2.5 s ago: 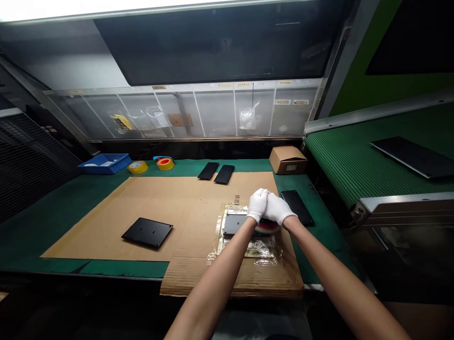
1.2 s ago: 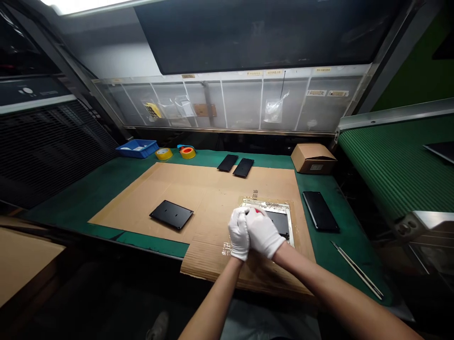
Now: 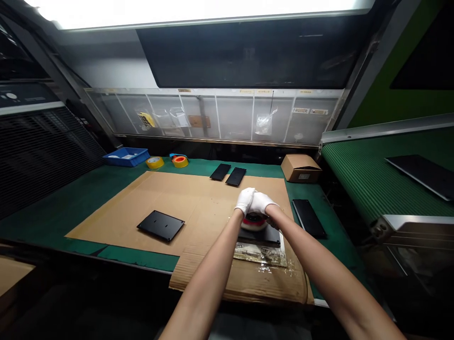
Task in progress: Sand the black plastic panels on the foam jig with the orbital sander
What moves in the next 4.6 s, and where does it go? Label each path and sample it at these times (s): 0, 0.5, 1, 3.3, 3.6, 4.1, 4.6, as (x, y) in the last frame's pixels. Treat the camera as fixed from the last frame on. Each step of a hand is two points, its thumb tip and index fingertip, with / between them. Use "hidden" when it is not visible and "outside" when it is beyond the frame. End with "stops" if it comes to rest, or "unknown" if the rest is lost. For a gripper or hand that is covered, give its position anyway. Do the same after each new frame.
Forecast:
orbital sander with red and white pad: hidden (263, 220) (248, 238) (242, 234) (244, 233) (251, 224) (270, 237)

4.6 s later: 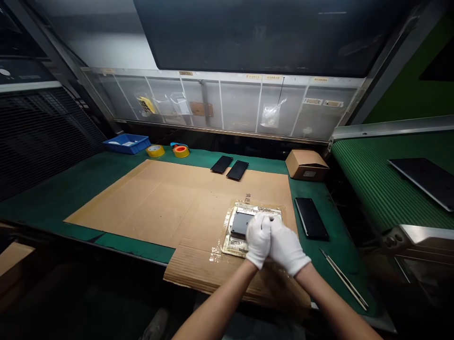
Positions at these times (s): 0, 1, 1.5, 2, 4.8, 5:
orbital sander with red and white pad: (270, 236) (268, 239) (252, 227) (273, 202) (280, 206) (280, 206)
black plastic panel: (243, 224) (243, 224) (243, 224) (243, 224) (253, 283) (253, 285)
slim utility knife: (345, 279) (345, 279) (345, 279) hidden (266, 299) (266, 297)
right hand: (267, 232)/(267, 221) (273, 238)/(271, 230) (245, 210)/(245, 200) (264, 205)/(270, 188) (291, 319)/(275, 286) (293, 314)/(277, 282)

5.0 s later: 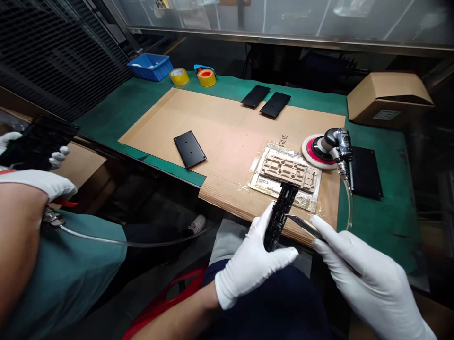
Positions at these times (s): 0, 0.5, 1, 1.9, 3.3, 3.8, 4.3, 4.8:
black plastic panel: (280, 216) (279, 214) (269, 232) (241, 218) (291, 234) (299, 229) (298, 226) (290, 217)
slim utility knife: (312, 231) (301, 245) (389, 224) (333, 228) (348, 229) (330, 225) (330, 231) (381, 222)
left hand: (296, 253)/(279, 205) (299, 253)/(281, 205) (295, 250)/(297, 243) (290, 231)/(298, 222) (281, 225)/(281, 212) (283, 232)/(283, 211) (281, 227)/(282, 210) (272, 219)/(280, 208)
right hand: (324, 249)/(315, 220) (313, 261)/(301, 233) (378, 228)/(381, 223) (282, 266)/(294, 205) (341, 245)/(353, 220) (308, 243)/(313, 218) (305, 252)/(312, 226) (372, 230)/(381, 219)

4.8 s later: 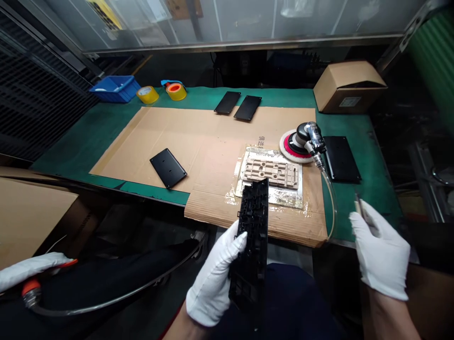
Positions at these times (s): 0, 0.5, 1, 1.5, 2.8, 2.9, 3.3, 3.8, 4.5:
orbital sander with red and white pad: (298, 144) (298, 144) (298, 144) (294, 144) (265, 162) (262, 169) (251, 171) (249, 171) (246, 170)
black plastic panel: (251, 242) (215, 261) (247, 169) (244, 186) stops
slim utility knife: (361, 211) (341, 216) (341, 216) hidden hidden hidden hidden hidden hidden
left hand: (252, 234)/(260, 218) (239, 241)/(263, 232) (234, 214)/(246, 209) (228, 204)/(233, 198) (210, 181)/(213, 176) stops
right hand: (357, 217)/(364, 204) (289, 246)/(294, 205) (260, 183)/(254, 154) (281, 147)/(296, 125) (257, 158)/(262, 151) (254, 159)/(259, 152) (245, 158)/(250, 153) (241, 159)/(247, 155) (239, 159)/(245, 155)

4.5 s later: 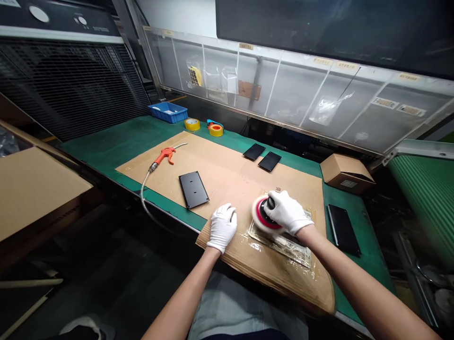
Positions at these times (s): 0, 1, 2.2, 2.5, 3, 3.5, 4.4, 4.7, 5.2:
orbital sander with red and white pad: (268, 212) (288, 209) (293, 215) (283, 214) (283, 206) (304, 206) (314, 227) (325, 223) (323, 219)
right hand: (268, 201)/(272, 199) (283, 205)/(287, 202) (289, 208)/(293, 206) (281, 203)/(284, 200) (279, 196)/(280, 192) (295, 202)/(296, 198) (305, 215)/(306, 211) (313, 217)/(314, 213) (313, 210)/(312, 203)

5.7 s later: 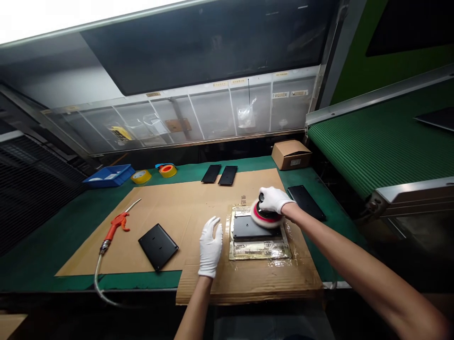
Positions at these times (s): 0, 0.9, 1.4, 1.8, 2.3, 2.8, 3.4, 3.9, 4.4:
orbital sander with red and white pad: (266, 212) (249, 216) (248, 219) (250, 231) (253, 220) (247, 234) (251, 218) (271, 232) (271, 237)
left hand: (218, 228)/(218, 222) (208, 246)/(208, 241) (208, 247)/(209, 241) (208, 248)/(210, 242) (208, 249)/(209, 243) (207, 250)/(209, 243) (210, 247)/(212, 241) stops
right hand: (262, 206)/(261, 198) (245, 209)/(243, 201) (243, 212)/(242, 205) (247, 222)/(248, 217) (249, 216)/(250, 213) (242, 222)/(243, 218) (247, 217)/(247, 211) (267, 228)/(262, 219) (271, 236)/(266, 227)

